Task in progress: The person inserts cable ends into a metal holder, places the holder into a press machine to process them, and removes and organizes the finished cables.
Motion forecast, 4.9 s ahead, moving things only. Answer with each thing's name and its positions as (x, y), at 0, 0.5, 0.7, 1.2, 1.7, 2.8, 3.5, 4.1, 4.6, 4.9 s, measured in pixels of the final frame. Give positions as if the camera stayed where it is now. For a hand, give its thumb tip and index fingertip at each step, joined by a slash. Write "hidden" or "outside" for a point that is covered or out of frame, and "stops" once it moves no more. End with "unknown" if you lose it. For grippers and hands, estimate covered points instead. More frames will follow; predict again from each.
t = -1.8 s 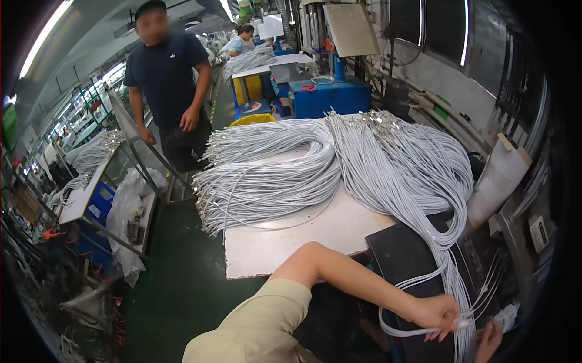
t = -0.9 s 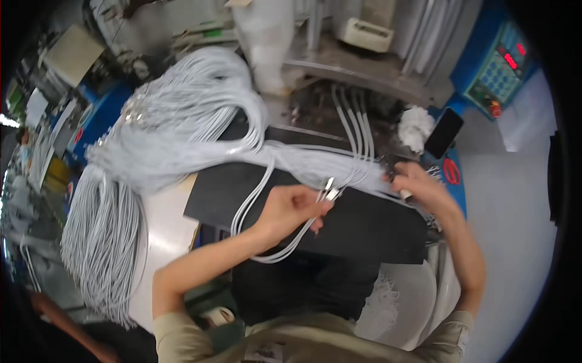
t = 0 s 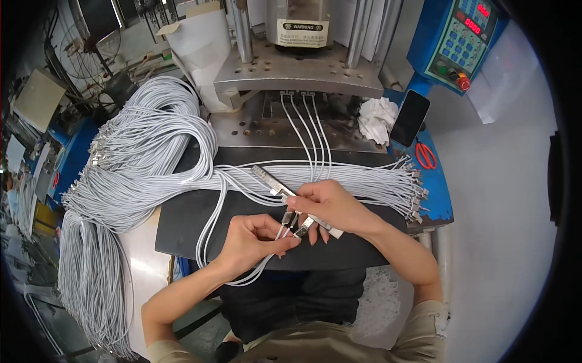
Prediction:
metal holder bar: (296, 201) (288, 199) (290, 202) (293, 203) (301, 210) (361, 162) (355, 161) hidden hidden hidden
metal holder bar: hidden hidden hidden hidden hidden hidden hidden (282, 132) (277, 140) (269, 132)
bunch of four white cables: (318, 159) (318, 159) (318, 159) (318, 159) (318, 159) (315, 142) (302, 156) (241, 229) (214, 206) (225, 202)
bunch of four white cables: (241, 282) (245, 284) (244, 286) (251, 286) (258, 292) (296, 273) (303, 269) stops
left hand: (291, 241)/(287, 236) (282, 226)/(283, 229) (282, 226)/(286, 230) (283, 227)/(290, 232) (283, 228)/(296, 238) (329, 143)/(330, 149) (307, 146)/(311, 158) (248, 222)/(244, 233) (217, 204)/(218, 215) (227, 201)/(227, 213)
right hand: (293, 198)/(294, 212) (293, 194)/(290, 214) (293, 199)/(289, 214) (299, 225)/(298, 206) (299, 226)/(309, 213) (365, 167)/(370, 158) (324, 72)/(320, 69) (290, 128)/(316, 128) (285, 143)/(301, 133) (284, 151)/(284, 140)

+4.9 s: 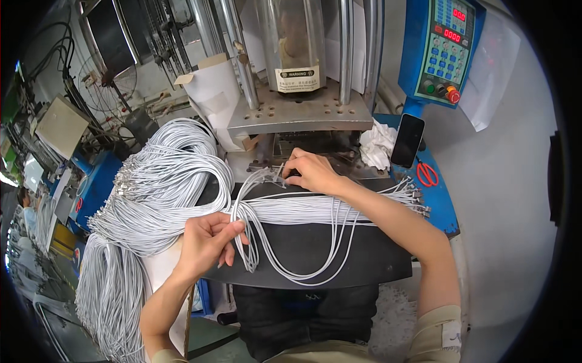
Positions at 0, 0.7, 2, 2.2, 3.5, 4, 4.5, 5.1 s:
bunch of four white cables: (237, 222) (188, 201) hidden hidden hidden hidden hidden hidden
bunch of four white cables: (306, 279) (306, 279) (304, 236) (312, 225) (322, 219) stops
white plastic runner scrap: (281, 175) (301, 185) hidden hidden hidden hidden hidden hidden
left hand: (239, 222)/(240, 232) (181, 199)/(187, 203) (327, 189)/(314, 186) (332, 166)/(317, 165) (274, 306)/(271, 302) (244, 301)/(251, 311) (255, 291)/(260, 304) (262, 317)/(280, 280)
right hand: (288, 182)/(288, 173) (315, 183)/(318, 178) (333, 121)/(334, 125) (330, 111)/(327, 104) (370, 278)/(361, 245) (378, 295)/(382, 264) (368, 282)/(370, 248) (356, 280)/(341, 249)

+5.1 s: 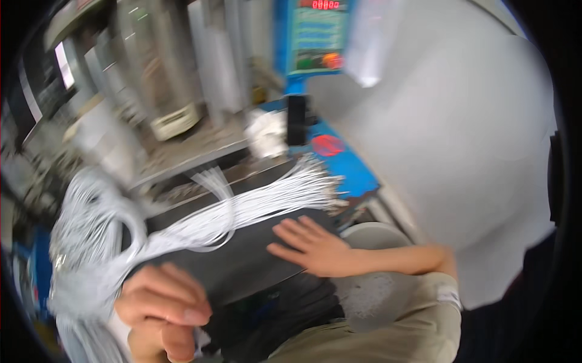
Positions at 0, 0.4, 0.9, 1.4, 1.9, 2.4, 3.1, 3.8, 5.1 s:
bunch of four white cables: (227, 227) (227, 227) (227, 227) (227, 227) (227, 227) (190, 205) (227, 212) stops
bunch of four white cables: hidden hidden hidden hidden hidden hidden (178, 218) (198, 211) (203, 191)
left hand: outside/(191, 318) (107, 352)/(126, 313) (89, 300)/(110, 278) (175, 348)/(173, 324) (180, 287)/(170, 299) (237, 270)/(244, 253) (167, 229)/(162, 223) (167, 231)/(161, 227) (170, 223)/(163, 236)

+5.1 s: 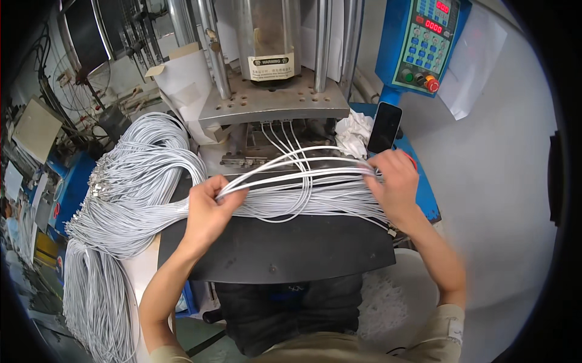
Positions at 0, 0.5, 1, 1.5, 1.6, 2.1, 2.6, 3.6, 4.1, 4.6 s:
metal holder bar: (255, 160) (255, 160) (255, 160) (255, 160) (255, 160) (266, 164) (316, 194) (290, 206) (297, 205) (291, 221)
bunch of four white cables: (282, 170) (252, 183) (239, 290) (246, 294) (244, 300) (241, 300) (242, 296) (253, 295) (257, 295) (258, 301)
left hand: (241, 190)/(230, 200) (208, 197)/(198, 208) (304, 243)/(309, 246) (290, 244)/(296, 244) (288, 246)/(293, 246) (277, 238)/(280, 237) (276, 228)/(277, 223) (280, 239)/(283, 238) (274, 230)/(281, 242) (270, 228)/(286, 247)
right hand: (363, 184)/(366, 172) (354, 174)/(358, 167) (357, 208)/(348, 192) (315, 226)/(305, 193) (307, 223)/(297, 198) (294, 169)/(295, 157) (311, 196)/(313, 198) (287, 201)/(285, 216) (286, 222)/(291, 209) (283, 232)/(288, 221)

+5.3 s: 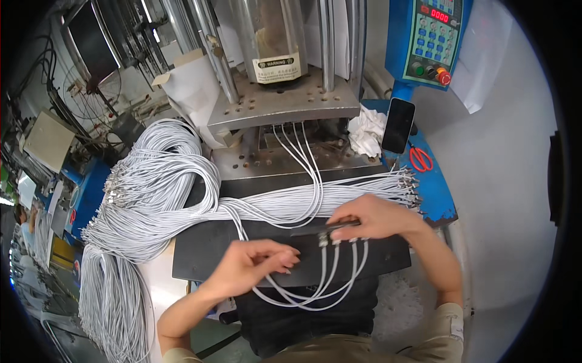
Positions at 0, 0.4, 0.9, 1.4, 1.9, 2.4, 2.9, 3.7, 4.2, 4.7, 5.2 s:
metal holder bar: (335, 228) (340, 175) (335, 183) (335, 183) (335, 183) (335, 183) (335, 183) (335, 183) (341, 176) (334, 160) hidden
bunch of four white cables: (316, 200) (302, 178) (295, 189) (250, 236) (203, 162) hidden hidden hidden hidden hidden hidden
bunch of four white cables: (303, 303) (289, 279) (303, 277) (303, 277) (303, 277) (303, 277) (303, 277) (303, 277) (299, 268) (302, 254) (296, 214)
white plastic runner scrap: hidden hidden hidden hidden (274, 163) (435, 306) hidden hidden hidden hidden hidden
left hand: (285, 246)/(292, 250) (308, 163)/(309, 168) (293, 162)/(300, 173) (251, 223)/(257, 238) (162, 160)/(169, 186) (159, 114)/(177, 122) (179, 70)/(173, 72) (143, 102)/(141, 100) (318, 212)/(309, 205) (329, 214)/(323, 198) (309, 152)/(296, 152)
right hand: (334, 235)/(331, 222) (338, 178)/(346, 171) (310, 100)/(309, 95) (281, 152)/(303, 149) (278, 163)/(282, 157) (376, 250)/(373, 232) (192, 317)/(193, 289) (217, 314)/(213, 300) (359, 190)/(366, 183) (352, 151)/(357, 160) (304, 105)/(302, 95)

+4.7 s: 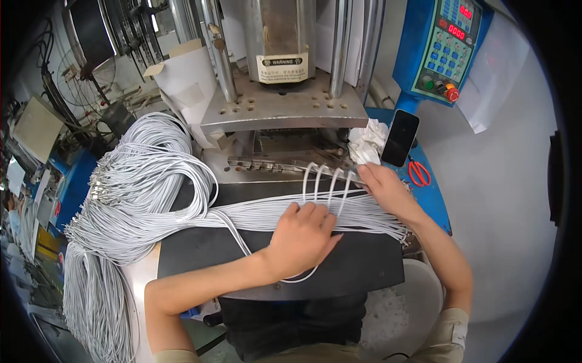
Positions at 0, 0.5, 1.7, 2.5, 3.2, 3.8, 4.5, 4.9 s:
bunch of four white cables: (300, 274) (292, 229) (294, 233) (275, 236) (304, 224) stops
large looped bundle of white cables: (153, 161) (153, 161) (153, 161) (153, 161) (153, 161) (153, 161) (153, 161) (141, 165)
left hand: (331, 235)/(326, 218) (311, 166)/(297, 165) (319, 179)/(295, 137) (303, 174)/(267, 163) (272, 343)/(273, 328) (223, 295)/(233, 307) (214, 320)/(224, 327) (127, 176)/(167, 180)
right hand: (358, 167)/(361, 176) (307, 111)/(305, 101) (309, 161)/(303, 129) (283, 162)/(279, 128) (315, 264)/(310, 224) (355, 290)/(335, 269) (307, 335)/(286, 285) (179, 215)/(185, 177)

